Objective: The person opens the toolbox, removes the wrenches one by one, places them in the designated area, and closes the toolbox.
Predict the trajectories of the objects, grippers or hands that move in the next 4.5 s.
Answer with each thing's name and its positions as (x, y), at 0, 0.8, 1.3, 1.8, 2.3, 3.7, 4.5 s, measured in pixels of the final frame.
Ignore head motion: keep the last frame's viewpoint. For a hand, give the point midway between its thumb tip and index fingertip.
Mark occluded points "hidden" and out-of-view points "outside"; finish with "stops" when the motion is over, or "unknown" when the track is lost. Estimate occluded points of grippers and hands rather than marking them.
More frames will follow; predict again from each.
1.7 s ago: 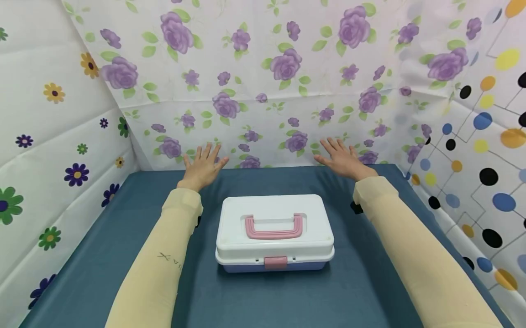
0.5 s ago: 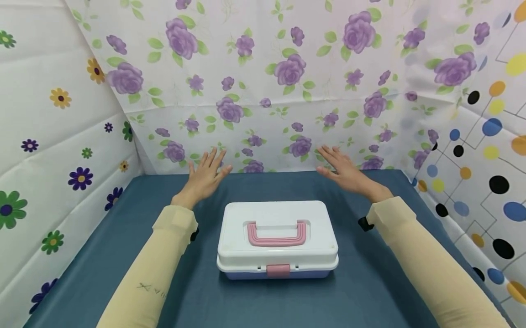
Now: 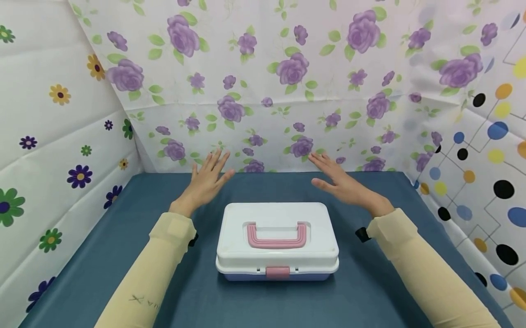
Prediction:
left hand: (229, 162) (235, 171) (245, 185) (254, 204) (268, 230) (275, 250) (283, 268)
right hand: (307, 168) (307, 184) (304, 204) (304, 220) (310, 237) (315, 249) (314, 251)

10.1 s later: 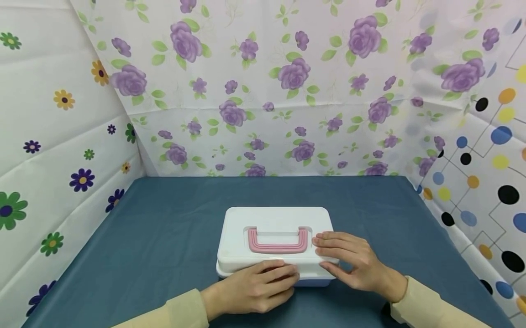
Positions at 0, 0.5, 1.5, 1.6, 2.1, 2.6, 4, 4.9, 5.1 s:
left hand: (286, 287) (286, 293) (285, 313) (285, 316) (282, 308) (284, 310) (234, 261) (233, 258) (234, 256)

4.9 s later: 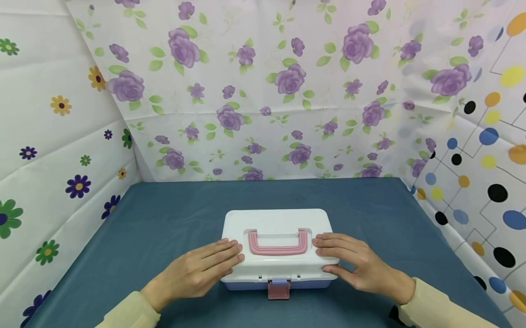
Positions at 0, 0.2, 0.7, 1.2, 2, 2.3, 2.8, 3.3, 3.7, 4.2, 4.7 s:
left hand: (234, 261) (235, 259) (234, 248) (234, 241) (235, 248) (237, 255) (234, 251) (235, 245) (234, 241) (233, 239) (228, 235)
right hand: (315, 259) (316, 256) (317, 245) (316, 236) (316, 230) (316, 230) (315, 226) (320, 226) (322, 235) (322, 242) (324, 234)

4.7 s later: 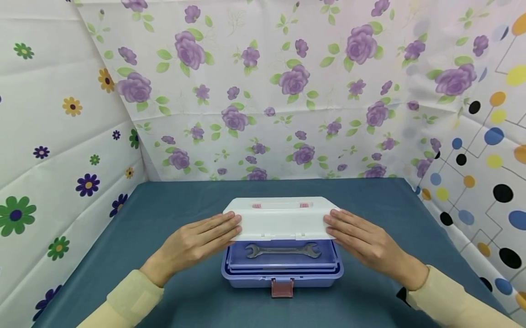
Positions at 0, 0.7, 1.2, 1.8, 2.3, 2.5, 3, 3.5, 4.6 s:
white and lavender plastic toolbox with pink handle: (282, 243) (282, 243) (282, 239) (282, 237) (282, 236) (282, 236) stops
left hand: (232, 232) (230, 220) (231, 211) (230, 204) (226, 201) (225, 202) (226, 202) (225, 196) (224, 196)
right hand: (327, 233) (330, 220) (328, 210) (327, 206) (330, 199) stops

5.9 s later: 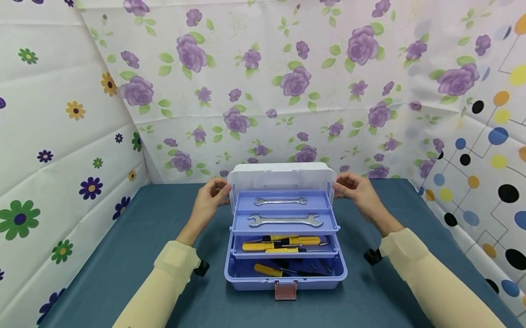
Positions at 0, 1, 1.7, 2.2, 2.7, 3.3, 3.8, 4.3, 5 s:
left hand: (228, 185) (230, 183) (232, 187) (235, 190) (235, 194) (235, 198) stops
right hand: (328, 183) (324, 179) (321, 180) (319, 184) (318, 188) (318, 193) stops

